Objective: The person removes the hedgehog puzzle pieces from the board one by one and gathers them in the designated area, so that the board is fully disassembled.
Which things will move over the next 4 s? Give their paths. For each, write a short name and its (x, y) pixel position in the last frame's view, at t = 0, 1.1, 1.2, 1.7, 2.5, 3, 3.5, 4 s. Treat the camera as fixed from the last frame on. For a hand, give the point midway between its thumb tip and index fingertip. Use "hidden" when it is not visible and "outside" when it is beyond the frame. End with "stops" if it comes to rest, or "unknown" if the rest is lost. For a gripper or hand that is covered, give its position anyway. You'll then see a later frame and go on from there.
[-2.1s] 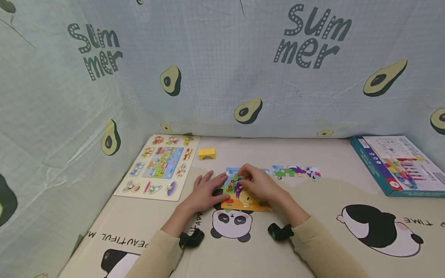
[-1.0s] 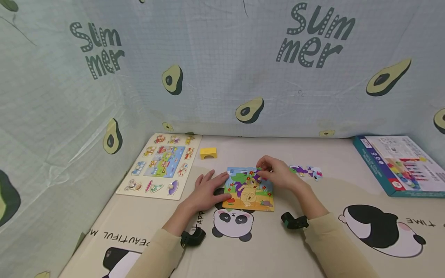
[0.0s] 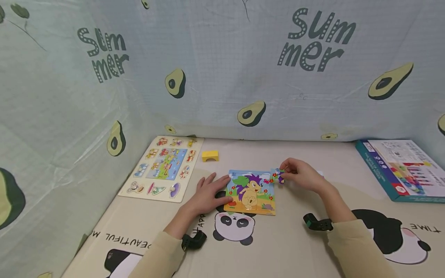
jigsaw piece with red flowers and purple spines: (277, 176) (283, 188) (283, 189) (283, 189) (283, 188) (284, 189) hidden hidden
right hand: (279, 173) (283, 183) (283, 183) (282, 188) (283, 189) (280, 185) (268, 180) (253, 183)

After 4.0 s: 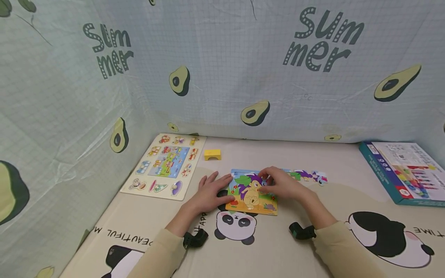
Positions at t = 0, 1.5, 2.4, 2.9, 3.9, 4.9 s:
jigsaw piece with yellow hedgehog body: (252, 192) (252, 190) (251, 188) (256, 184) (281, 183) (304, 190)
right hand: (256, 183) (248, 187) (249, 180) (254, 175) (280, 173) (302, 179)

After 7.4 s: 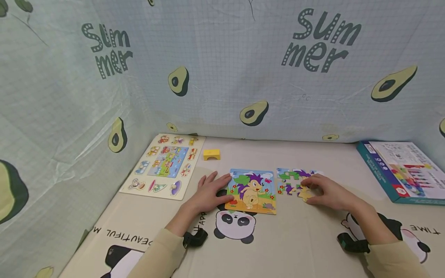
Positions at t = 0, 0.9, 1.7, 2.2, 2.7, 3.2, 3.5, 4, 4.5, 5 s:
jigsaw piece with hedgehog face and flower: (265, 190) (265, 190) (265, 190) (265, 190) (264, 189) (264, 189) (264, 188) (263, 187) (264, 185) (281, 181)
right hand: (299, 193) (271, 181) (256, 186) (259, 190) (260, 191) (261, 190) (260, 189) (259, 187) (262, 182) (280, 178)

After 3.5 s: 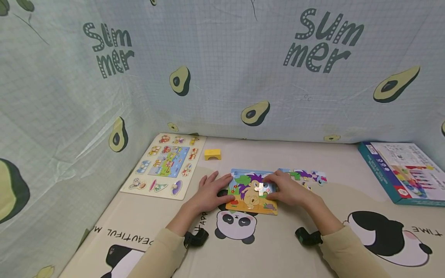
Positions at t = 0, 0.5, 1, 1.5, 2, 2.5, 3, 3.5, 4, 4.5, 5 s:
jigsaw piece with hedgehog face and flower: (265, 188) (264, 188) (265, 185) (283, 181) (315, 186) (324, 191) (324, 194) stops
right hand: (261, 190) (260, 188) (263, 183) (281, 178) (313, 180) (320, 188) (321, 193) (322, 195) (323, 195) (320, 191) (305, 186)

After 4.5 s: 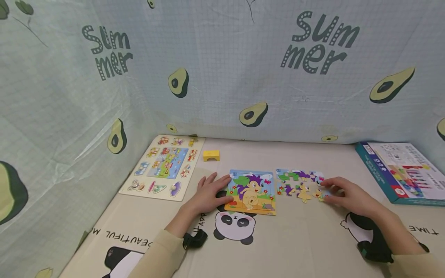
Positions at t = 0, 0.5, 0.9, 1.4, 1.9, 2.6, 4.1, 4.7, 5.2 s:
right hand: (318, 192) (303, 187) (284, 187) (267, 185) (255, 185) (247, 187) (232, 198) (231, 195) (235, 186)

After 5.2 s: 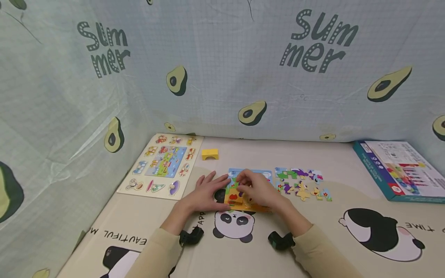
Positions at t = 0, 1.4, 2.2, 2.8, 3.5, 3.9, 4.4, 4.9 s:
orange corner jigsaw piece with red apple: (234, 195) (284, 201) (285, 205) (284, 205) (284, 205) (284, 205) hidden hidden
right hand: (234, 185) (281, 191) (280, 198) (280, 194) (263, 180) (250, 187) (247, 199) (247, 201)

